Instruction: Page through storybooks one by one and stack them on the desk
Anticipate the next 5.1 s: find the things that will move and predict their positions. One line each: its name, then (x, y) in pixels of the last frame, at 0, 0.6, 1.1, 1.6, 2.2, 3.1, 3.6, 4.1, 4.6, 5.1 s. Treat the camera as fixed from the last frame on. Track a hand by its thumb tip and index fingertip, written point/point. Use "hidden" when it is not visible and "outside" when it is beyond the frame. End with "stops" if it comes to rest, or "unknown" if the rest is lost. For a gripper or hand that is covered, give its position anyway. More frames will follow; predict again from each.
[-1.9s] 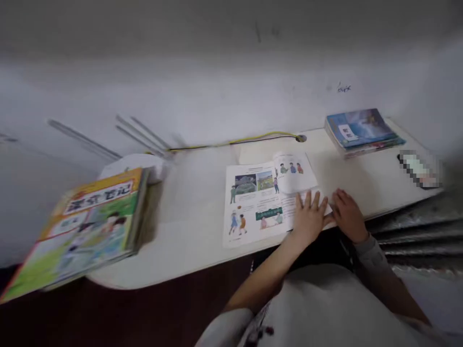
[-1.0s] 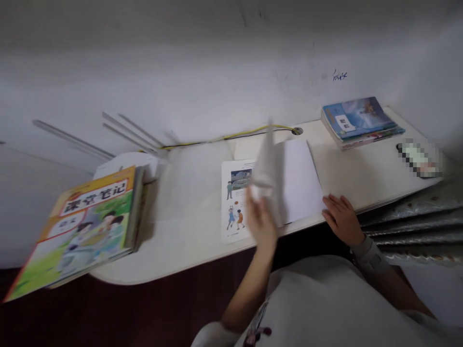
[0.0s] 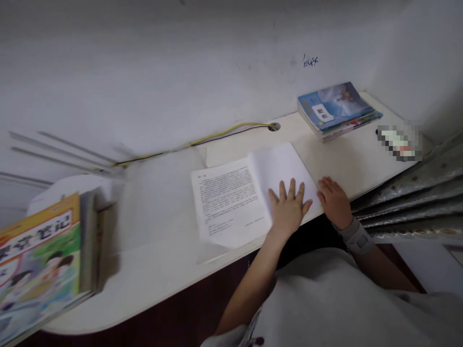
biology textbook with monkeys on green cover: (255, 194) (253, 194) (251, 194) (252, 192) (252, 194) (258, 195) (257, 196) (260, 193) (262, 192) (265, 191)
left hand: (310, 202)/(303, 184) (304, 204)/(297, 187) (303, 204)/(295, 188) (305, 202)/(297, 186) (315, 199)/(313, 187) (315, 198)/(306, 177) (319, 197)/(302, 177) (300, 192)/(284, 170) (305, 195)/(290, 174) unknown
right hand: (319, 193)/(316, 182) (310, 201)/(310, 188) (313, 205)/(314, 185) (321, 202)/(317, 182) (322, 201)/(317, 181) (318, 210)/(315, 187) (317, 210)/(314, 189) (323, 187)/(318, 174) (321, 191)/(316, 176) (320, 195)/(314, 178)

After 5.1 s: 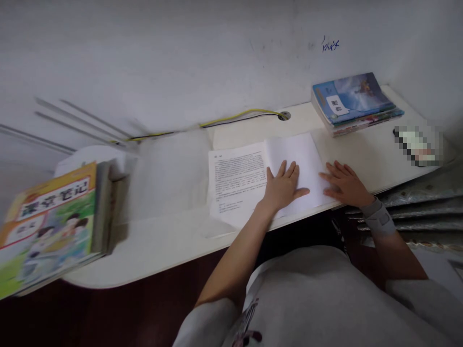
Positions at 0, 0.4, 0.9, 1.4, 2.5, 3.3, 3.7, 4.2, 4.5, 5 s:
biology textbook with monkeys on green cover: (267, 181) (269, 181) (272, 180) (277, 180) (278, 177) (285, 177) (285, 181) (289, 176) (287, 178) (285, 178)
right hand: (323, 192)/(319, 175) (323, 193)/(318, 176) (324, 192)/(318, 177) (324, 193)/(319, 176) (325, 186)/(322, 168) (323, 188)/(318, 171) (324, 187)/(318, 171) (328, 184)/(322, 171) (305, 198)/(300, 178) (297, 196)/(295, 177)

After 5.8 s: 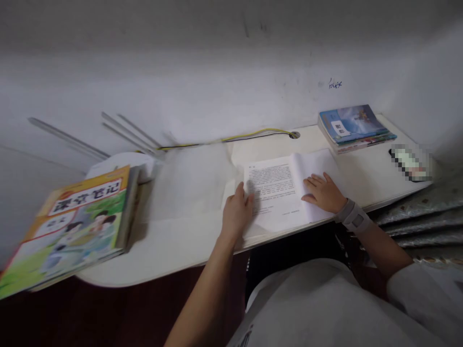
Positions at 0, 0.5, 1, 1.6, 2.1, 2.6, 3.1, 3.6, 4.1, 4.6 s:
biology textbook with monkeys on green cover: (298, 191) (293, 189) (305, 186) (306, 186) (314, 181) (310, 183) (308, 185) stops
left hand: (252, 195)/(242, 184) (258, 185)/(258, 186) (288, 178)/(279, 164) (265, 197)/(259, 189) (304, 195)/(294, 180) (280, 201)/(263, 182) (276, 204)/(265, 186) (292, 222)/(283, 199) (277, 225)/(269, 200) (269, 215)/(261, 199)
right hand: (302, 198)/(302, 183) (294, 206)/(293, 192) (343, 167)/(334, 159) (346, 182)/(340, 169) (301, 192)/(296, 172) (282, 195)/(280, 181) (280, 211)/(275, 196) (288, 198)/(286, 181) (284, 213)/(280, 195) (282, 223)/(274, 215)

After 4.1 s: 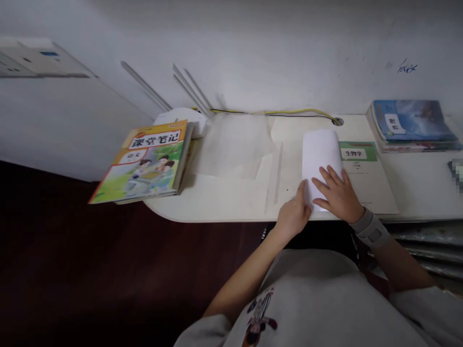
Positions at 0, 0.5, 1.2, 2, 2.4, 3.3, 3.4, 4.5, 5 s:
biology textbook with monkeys on green cover: (344, 176) (344, 178) (341, 178) (338, 179) (337, 178) (334, 180) (335, 178) (330, 179) (330, 180)
left hand: (305, 208)/(302, 182) (298, 196)/(294, 179) (297, 194)/(295, 179) (301, 197)/(299, 181) (322, 198)/(319, 177) (313, 197)/(308, 179) (321, 201)/(317, 180) (309, 209)/(321, 195) (276, 190)/(278, 173)
right hand: (315, 198)/(314, 180) (311, 207)/(303, 197) (297, 235)/(300, 200) (301, 165)/(301, 152) (314, 155)/(315, 145) (319, 154)/(319, 141) (324, 148)/(321, 140) (311, 171)/(315, 154) (304, 186)/(309, 169)

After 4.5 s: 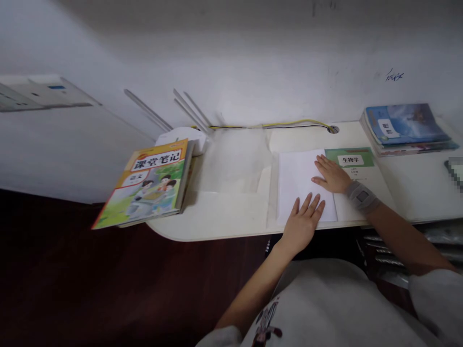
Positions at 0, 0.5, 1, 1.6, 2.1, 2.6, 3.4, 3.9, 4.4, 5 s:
biology textbook with monkeys on green cover: (331, 186) (331, 187) (333, 190) (320, 198) (324, 185) (323, 182) (322, 180) (326, 187) (323, 183) (322, 186)
clear plastic book cover: (328, 187) (329, 188) (330, 193) (323, 198) (325, 184) (324, 182) (323, 179) (327, 185) (324, 182) (323, 185)
left hand: (312, 218)/(323, 203) (278, 201)/(279, 184) (277, 204)/(271, 184) (334, 208)/(339, 184) (294, 178)/(282, 158) (308, 185)/(306, 172) (287, 153)/(284, 156) (291, 156)/(291, 157) (295, 157)/(294, 150) (329, 179)/(320, 164)
right hand: (311, 180)/(314, 162) (306, 194)/(309, 177) (323, 225)/(325, 197) (344, 208)/(338, 202) (356, 181)/(360, 171) (341, 175)/(340, 163) (351, 151)/(350, 152) (353, 153)/(352, 154) (351, 151)/(348, 152) (335, 158)/(332, 149)

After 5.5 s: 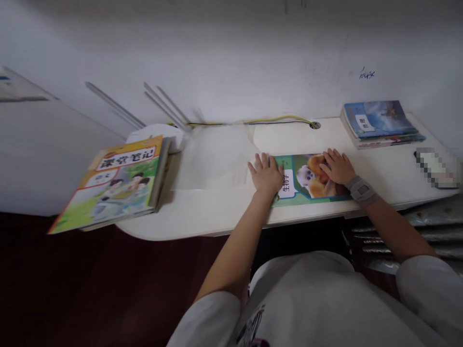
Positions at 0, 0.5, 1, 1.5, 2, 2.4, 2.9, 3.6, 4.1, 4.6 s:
left hand: (281, 166)/(272, 156) (306, 174)/(297, 157) (285, 166)/(274, 157) (272, 156)/(266, 150) (276, 156)/(273, 154) (276, 152)/(272, 155) (292, 151)/(291, 151) (301, 150)/(299, 157) (301, 154)/(299, 157) (302, 154)/(299, 154)
right hand: (322, 166)/(324, 153) (297, 164)/(295, 159) (323, 164)/(323, 153) (323, 164)/(323, 154) (325, 156)/(324, 152) (330, 149)/(330, 153) (329, 147)/(333, 153) (305, 147)/(306, 152) (308, 152)/(314, 155) (315, 154)/(317, 151)

